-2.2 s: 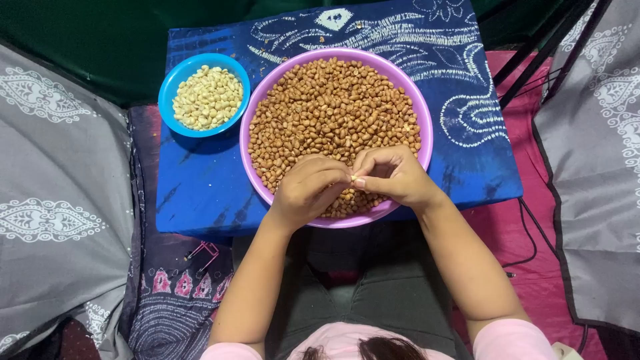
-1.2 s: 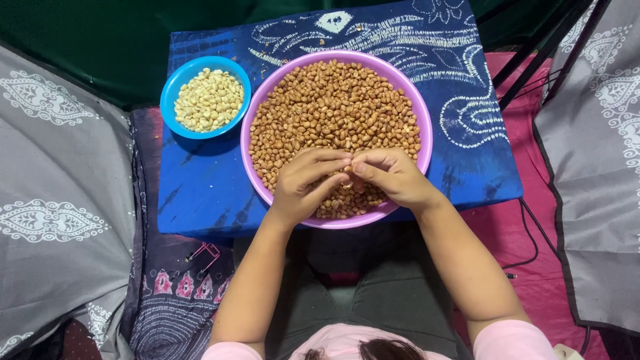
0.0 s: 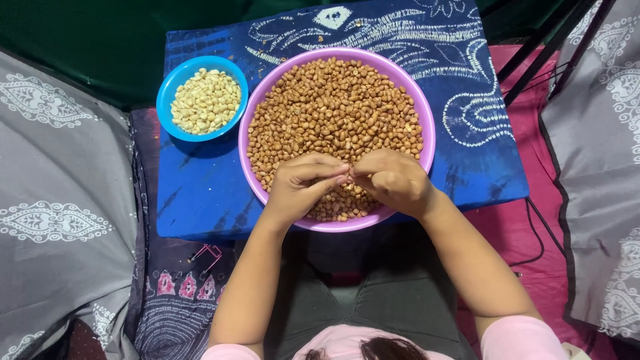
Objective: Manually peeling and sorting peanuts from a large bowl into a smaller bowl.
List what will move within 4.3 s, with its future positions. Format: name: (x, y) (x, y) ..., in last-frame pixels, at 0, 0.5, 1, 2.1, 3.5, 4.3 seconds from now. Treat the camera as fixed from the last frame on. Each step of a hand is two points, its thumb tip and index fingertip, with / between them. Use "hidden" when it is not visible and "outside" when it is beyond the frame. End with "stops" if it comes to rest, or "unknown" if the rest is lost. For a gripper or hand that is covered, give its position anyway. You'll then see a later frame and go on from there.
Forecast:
peanut: (349, 173) (345, 178) (347, 180) (347, 177) (340, 168) (345, 148)
left hand: (347, 181)/(347, 170) (347, 187)/(346, 171) (348, 190)/(349, 175) (347, 187)/(348, 175) (341, 176)/(338, 166) (334, 166)/(332, 154)
right hand: (349, 170)/(376, 184) (346, 174)/(373, 190) (351, 180)/(373, 193) (350, 175)/(371, 191) (345, 167)/(363, 160) (351, 153)/(362, 146)

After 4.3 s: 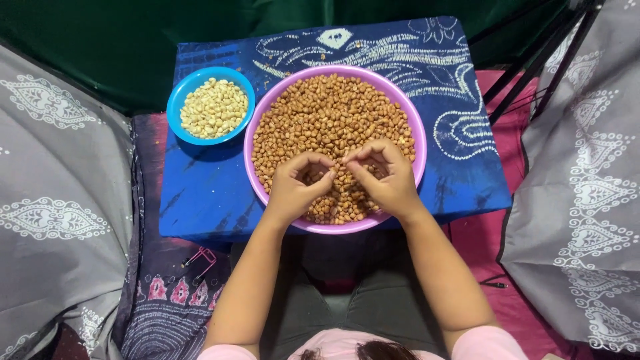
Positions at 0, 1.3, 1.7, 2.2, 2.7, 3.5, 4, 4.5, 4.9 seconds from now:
peanut: (344, 160) (335, 180) (335, 179) (341, 185) (336, 173) (343, 176) (340, 177) (338, 179) (337, 183)
left hand: (333, 177)/(331, 165) (338, 185)/(331, 178) (332, 184)/(335, 175) (331, 181)/(335, 169) (335, 180)/(331, 166) (340, 182)/(340, 174) (335, 180)/(335, 171) (335, 183)/(337, 175) (335, 185)/(335, 178)
right hand: (350, 165)/(359, 159) (337, 182)/(340, 185) (337, 181)/(340, 178) (336, 179)/(334, 178) (338, 181)/(335, 174) (347, 177)/(347, 178) (345, 179)/(347, 169) (341, 180)/(342, 177) (341, 183)/(342, 184)

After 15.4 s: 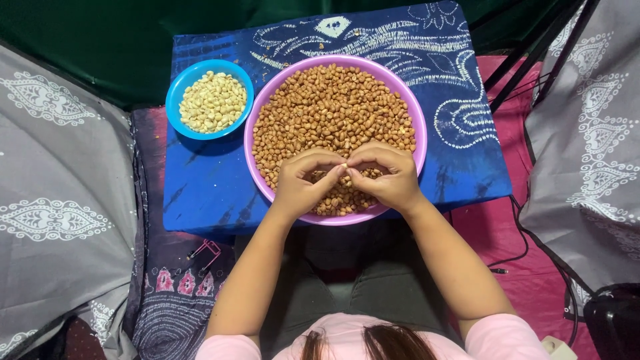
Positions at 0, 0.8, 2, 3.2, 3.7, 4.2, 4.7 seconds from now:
left hand: (341, 168)/(343, 164) (336, 169)/(340, 168) (328, 166)/(332, 166) (360, 124)/(364, 117) (289, 124)/(294, 115) (210, 151)/(213, 135) (264, 165)/(266, 158)
right hand: (349, 169)/(352, 163) (342, 169)/(366, 180) (355, 159)/(371, 169) (375, 126)/(376, 121) (346, 125)/(345, 117) (234, 130)/(230, 128) (304, 130)/(300, 121)

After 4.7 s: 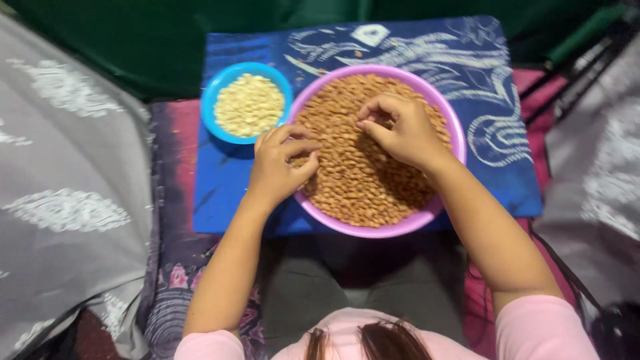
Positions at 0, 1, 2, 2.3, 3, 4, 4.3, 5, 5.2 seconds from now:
peanut: hidden hidden hidden hidden hidden hidden (384, 214) (402, 170) (397, 173)
left hand: (318, 157)/(321, 151) (369, 163)/(375, 154) (373, 195)/(380, 181) (372, 191)/(375, 183) (369, 201)/(379, 194) (373, 210)/(376, 204) (375, 218)/(377, 209) (397, 181)/(400, 166) (398, 180)/(400, 168)
right hand: (362, 129)/(361, 120) (388, 177)/(387, 162) (391, 190)/(387, 182) (394, 185)/(391, 182) (392, 212)/(393, 205) (393, 213)/(395, 218) (394, 215)/(393, 219) (409, 168)/(404, 160) (400, 170)/(401, 162)

